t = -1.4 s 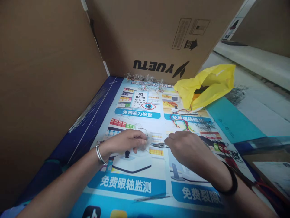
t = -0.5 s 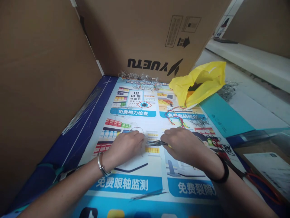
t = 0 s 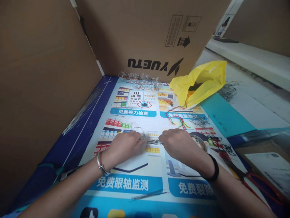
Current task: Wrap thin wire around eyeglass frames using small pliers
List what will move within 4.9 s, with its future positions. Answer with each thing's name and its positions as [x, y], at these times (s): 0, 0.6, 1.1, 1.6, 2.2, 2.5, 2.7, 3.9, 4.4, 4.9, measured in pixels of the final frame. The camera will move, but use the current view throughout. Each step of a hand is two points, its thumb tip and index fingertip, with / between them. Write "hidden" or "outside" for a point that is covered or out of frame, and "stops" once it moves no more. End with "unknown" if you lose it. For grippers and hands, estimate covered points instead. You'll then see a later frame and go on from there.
small yellow-handled pliers: [157, 142] [158, 143] [163, 138] [161, 138] [165, 138] [173, 130] [172, 131] [158, 129] stops
flower-shaped wire frame: [141, 139] [141, 141] [143, 144] [140, 146] [138, 145] [140, 143] stops
left hand: [142, 141]/[138, 143] [141, 151]/[143, 152] [144, 141]/[142, 138] [145, 138]/[143, 144] [141, 129]/[138, 137] [143, 130]/[140, 136] [149, 127]/[147, 131] [137, 138]/[142, 138] [137, 139]/[138, 144] [141, 137]/[145, 140]
right hand: [168, 141]/[166, 145] [165, 144]/[164, 147] [166, 140]/[165, 142] [165, 141]/[164, 143] [165, 140]/[169, 145] [171, 132]/[174, 137] [172, 133]/[176, 137] [159, 132]/[159, 134] stops

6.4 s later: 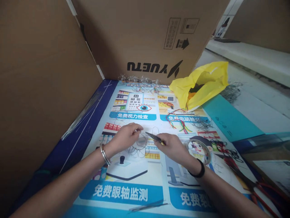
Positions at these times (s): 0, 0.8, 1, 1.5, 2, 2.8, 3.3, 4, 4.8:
small yellow-handled pliers: [156, 139] [150, 139] [152, 139] [152, 140] [154, 135] [147, 133] [148, 135] [149, 134] [143, 140]
left hand: [140, 131]/[143, 133] [139, 136]/[139, 138] [142, 140]/[141, 141] [138, 133]/[138, 143] [130, 127]/[131, 132] [126, 133]/[128, 135] [129, 133]/[132, 135] [130, 134]/[133, 135] [133, 136]/[134, 136]
right hand: [157, 141]/[159, 146] [147, 144]/[148, 146] [147, 143]/[148, 146] [148, 145]/[148, 147] [151, 139]/[154, 144] [149, 135]/[148, 137] [151, 137]/[150, 140] [151, 136]/[150, 139] [151, 140]/[148, 142]

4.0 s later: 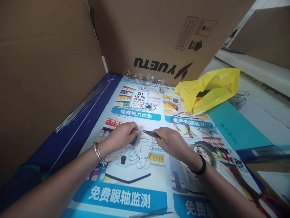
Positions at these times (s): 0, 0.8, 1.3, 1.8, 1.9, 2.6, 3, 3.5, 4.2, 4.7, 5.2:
small yellow-handled pliers: [155, 134] [148, 140] [150, 140] [148, 141] [148, 141] [151, 141] [152, 140] [159, 139] [148, 144] stops
left hand: [134, 133]/[137, 133] [137, 135]/[138, 135] [134, 135]/[136, 138] [137, 135]/[137, 137] [136, 135]/[137, 137] [143, 137]/[144, 139] [141, 136]/[142, 139] [138, 135]/[140, 139] [139, 135]/[140, 140] [140, 136]/[141, 140] [140, 137]/[140, 142]
right hand: [157, 137]/[155, 140] [156, 141]/[152, 142] [157, 142]/[152, 142] [156, 143]/[153, 144] [156, 143]/[152, 144] [156, 142]/[151, 143] [157, 142]/[154, 142] [166, 142]/[163, 144] [157, 145]/[154, 148] stops

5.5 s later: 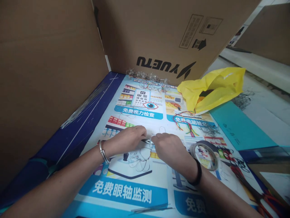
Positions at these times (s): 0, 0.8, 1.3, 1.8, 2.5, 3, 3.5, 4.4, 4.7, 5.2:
small yellow-handled pliers: [150, 142] [157, 143] [152, 138] [149, 143] [145, 146] [144, 145] [144, 146] [144, 146] [148, 144] [144, 146]
flower-shaped wire frame: [141, 157] [141, 157] [145, 153] [144, 156] stops
left hand: [142, 136]/[143, 140] [139, 131]/[140, 136] [139, 141]/[141, 144] [131, 155]/[140, 153] [129, 161]/[139, 159] [132, 162]/[140, 160] [131, 164]/[139, 161] [133, 163]/[139, 161] [132, 162]/[141, 158] [132, 162]/[138, 160]
right hand: [159, 143]/[157, 146] [165, 144]/[162, 145] [162, 138]/[160, 142] [156, 141]/[157, 145] [152, 144]/[152, 146] [152, 143]/[152, 146] [151, 144]/[151, 147] [153, 144]/[153, 148] [155, 142]/[155, 146] [153, 144]/[153, 148]

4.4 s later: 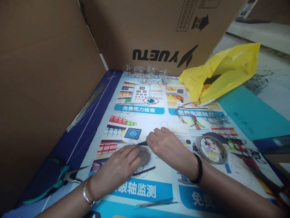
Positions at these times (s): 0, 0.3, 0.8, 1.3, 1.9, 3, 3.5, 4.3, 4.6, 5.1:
small yellow-handled pliers: [145, 144] [148, 141] [145, 143] [145, 144] [145, 144] [145, 144] [146, 144] [153, 139] [157, 146] [155, 148]
left hand: [135, 160]/[141, 158] [133, 160]/[143, 156] [133, 160]/[140, 158] [132, 159]/[140, 158] [132, 159]/[140, 157] [132, 160]/[139, 157] [133, 159]/[140, 157] [132, 158]/[140, 157] [133, 157]/[140, 155] [136, 152]/[138, 151]
right hand: [154, 141]/[154, 144] [156, 139]/[156, 142] [154, 141]/[154, 144] [154, 142]/[154, 146] [155, 143]/[154, 146] [155, 143]/[154, 145] [155, 143]/[154, 145] [160, 139]/[160, 141] [168, 146]/[166, 149] [166, 149]/[164, 152]

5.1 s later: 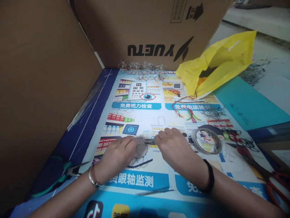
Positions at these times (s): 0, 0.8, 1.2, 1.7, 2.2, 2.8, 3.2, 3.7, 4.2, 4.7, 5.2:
left hand: [133, 146]/[136, 145] [138, 140]/[142, 139] [139, 138]/[139, 139] [138, 139]/[137, 141] [138, 139]/[138, 141] [138, 140]/[138, 143] [138, 141]/[138, 142] [137, 140]/[137, 142] stops

